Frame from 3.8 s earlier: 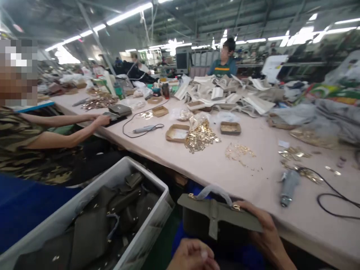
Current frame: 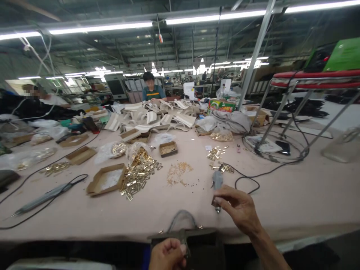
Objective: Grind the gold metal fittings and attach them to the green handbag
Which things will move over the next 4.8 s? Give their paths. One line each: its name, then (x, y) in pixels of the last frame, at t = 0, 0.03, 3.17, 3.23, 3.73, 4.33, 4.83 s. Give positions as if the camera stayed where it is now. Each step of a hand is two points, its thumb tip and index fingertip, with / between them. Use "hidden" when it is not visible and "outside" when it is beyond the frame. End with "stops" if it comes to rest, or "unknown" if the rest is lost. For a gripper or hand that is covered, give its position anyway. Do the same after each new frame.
olive green handbag: (189, 248) (189, 247) (189, 266) (191, 261) (189, 259) stops
gold rectangular metal fitting: (215, 202) (214, 205) hidden hidden hidden outside outside

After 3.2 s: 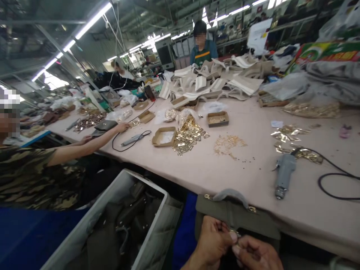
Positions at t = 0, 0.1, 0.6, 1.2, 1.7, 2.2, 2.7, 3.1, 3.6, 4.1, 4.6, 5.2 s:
olive green handbag: (237, 224) (240, 221) (237, 219) (233, 216) (236, 216) (235, 217) (235, 218) (238, 238) (244, 241) (241, 242) (226, 222) (203, 204)
gold rectangular metal fitting: hidden hidden hidden (240, 234) (241, 232) (234, 233) (233, 239) (233, 217) (235, 212) (230, 210) (224, 199) (218, 188)

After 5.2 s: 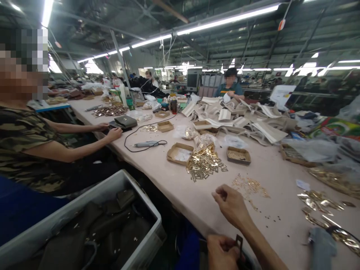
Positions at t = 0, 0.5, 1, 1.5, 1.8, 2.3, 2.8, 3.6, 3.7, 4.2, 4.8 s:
olive green handbag: (217, 256) (221, 260) (226, 263) outside outside outside outside outside outside outside outside
gold slotted metal plate: hidden hidden (228, 202) (244, 251) (244, 254) (243, 252) (244, 254) stops

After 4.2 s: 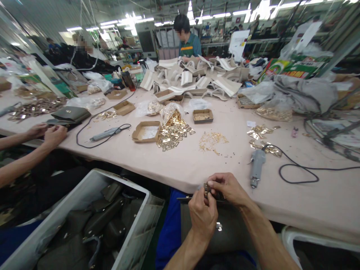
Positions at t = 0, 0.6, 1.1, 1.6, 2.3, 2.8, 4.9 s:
right hand: (208, 183)/(208, 186) (205, 184)/(204, 187) (203, 185)/(204, 190) (204, 186)/(205, 190) (205, 187)/(206, 192) (206, 186)/(206, 192) (230, 171)/(230, 169)

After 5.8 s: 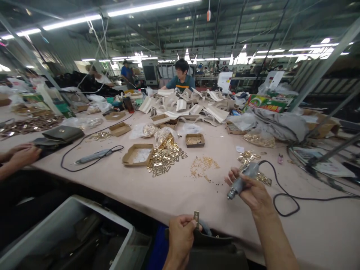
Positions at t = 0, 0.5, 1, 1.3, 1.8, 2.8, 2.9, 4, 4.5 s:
olive green handbag: (209, 255) (209, 239) (206, 234) (207, 235) (206, 235) (206, 235) (206, 235) (210, 268) outside
gray corded electric screwdriver: (244, 180) (220, 164) (216, 166) (216, 166) (216, 165) (216, 164) (215, 164) (227, 182) (222, 187)
left hand: (197, 221)/(199, 221) (197, 218)/(200, 221) (197, 217)/(198, 222) (197, 217)/(198, 223) (196, 218)/(198, 221) (197, 218)/(199, 221) (196, 219)/(199, 222) (199, 225)/(203, 226) (199, 227)/(204, 230)
right hand: (240, 175)/(240, 170) (216, 158)/(220, 158) (212, 159)/(216, 160) (211, 159)/(215, 161) (212, 159)/(215, 161) (211, 158)/(214, 160) (211, 158)/(214, 160) (219, 172)/(222, 173) (213, 180)/(217, 180)

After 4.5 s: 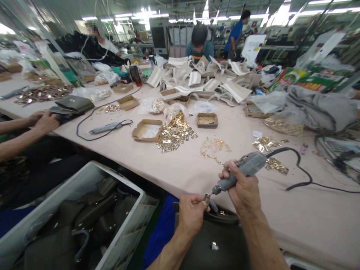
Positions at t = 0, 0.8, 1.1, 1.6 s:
olive green handbag: (215, 241) (215, 244) (216, 247) (218, 250)
gray corded electric screwdriver: (240, 172) (240, 174) (240, 177) (238, 184)
left hand: (206, 203)/(212, 206) (207, 205)/(213, 206) (208, 207)/(213, 208) (213, 206)/(215, 212)
right hand: (230, 163)/(233, 163) (223, 167)/(227, 166) (220, 173)/(224, 170) (212, 185)/(218, 182)

